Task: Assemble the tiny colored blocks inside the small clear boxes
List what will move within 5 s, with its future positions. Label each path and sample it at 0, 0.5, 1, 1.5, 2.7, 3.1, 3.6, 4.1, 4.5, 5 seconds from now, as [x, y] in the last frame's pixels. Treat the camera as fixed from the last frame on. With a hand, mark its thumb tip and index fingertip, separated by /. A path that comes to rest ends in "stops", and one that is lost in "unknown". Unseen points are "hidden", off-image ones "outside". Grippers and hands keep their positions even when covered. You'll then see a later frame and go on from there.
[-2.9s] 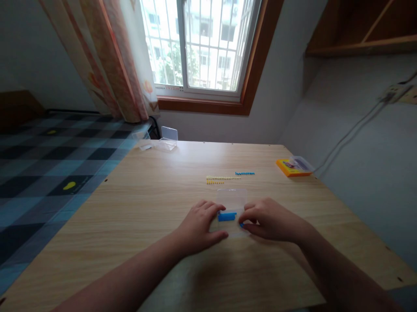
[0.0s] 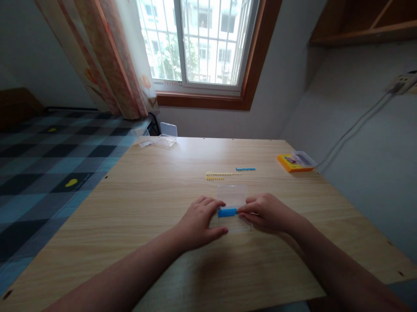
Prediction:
tiny blue block: [237, 169] [237, 169] [237, 169] [237, 168] [241, 216] [236, 218] [236, 216] [236, 214] [236, 214] hidden
right hand: [243, 216]/[239, 218] [244, 212]/[238, 213] [252, 173]/[249, 173] [237, 168]/[237, 168] [243, 214]/[242, 217] [241, 219]/[237, 222] [245, 221]/[242, 227] [243, 218]/[237, 221] [243, 216]/[238, 219] [259, 178]/[253, 176]

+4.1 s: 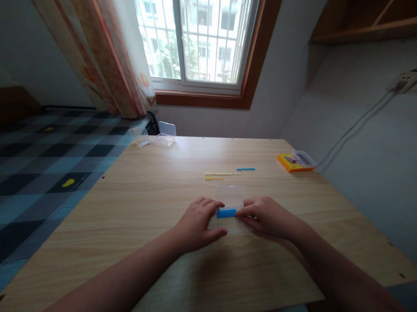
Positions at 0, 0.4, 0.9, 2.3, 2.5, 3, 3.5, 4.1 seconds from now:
tiny blue blocks: [238, 169] [238, 169] [238, 169] [237, 169] [237, 169] [247, 163] [240, 219] [241, 221]
right hand: [242, 219]/[235, 222] [242, 217]/[236, 220] [258, 178]/[253, 176] [238, 169]/[237, 169] [238, 170]/[237, 170] [249, 165]/[248, 164] [245, 218]/[242, 220] [252, 214]/[245, 216]

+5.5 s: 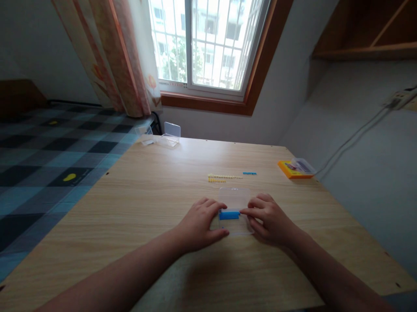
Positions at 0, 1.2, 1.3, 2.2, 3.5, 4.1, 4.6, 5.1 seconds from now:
right hand: [250, 218]/[240, 217] [248, 221]/[246, 228] [248, 217]/[245, 223] [248, 219]/[243, 223] [244, 216]/[241, 219] [244, 218]/[241, 223] [245, 218]/[244, 223] [239, 228]/[241, 232]

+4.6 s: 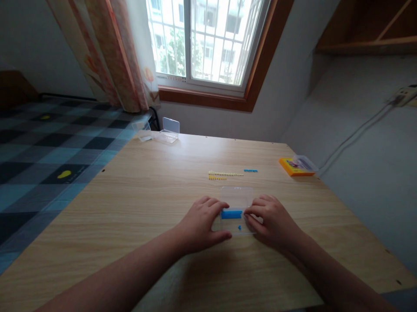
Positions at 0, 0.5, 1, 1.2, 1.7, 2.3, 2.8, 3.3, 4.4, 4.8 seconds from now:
tiny blue block: [240, 228] [239, 226] [239, 226] [240, 223] [244, 224] [243, 214] [243, 214] [243, 214] hidden hidden
right hand: [247, 216]/[245, 221] [240, 227]/[243, 230] [242, 228]/[242, 231] [246, 224]/[245, 232] [253, 226]/[246, 231] [249, 218]/[244, 222] [248, 217]/[243, 220] [248, 218]/[242, 220] [264, 179]/[259, 178] [251, 174]/[246, 170]

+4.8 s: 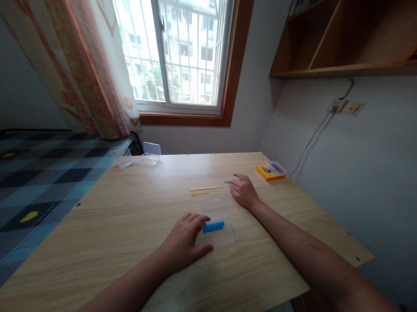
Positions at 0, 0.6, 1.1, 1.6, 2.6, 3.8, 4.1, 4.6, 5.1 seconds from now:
tiny blue blocks: [226, 182] [226, 184] [228, 184] [227, 183] [229, 185] [232, 191] [239, 198] [242, 203] [227, 230]
right hand: [232, 186]/[228, 183] [229, 186]/[226, 183] [230, 187]/[227, 184] [229, 188]/[226, 187] [230, 188]/[228, 183] [233, 192]/[232, 194] [240, 199]/[240, 202] [244, 207]/[242, 211] [232, 233]/[228, 236]

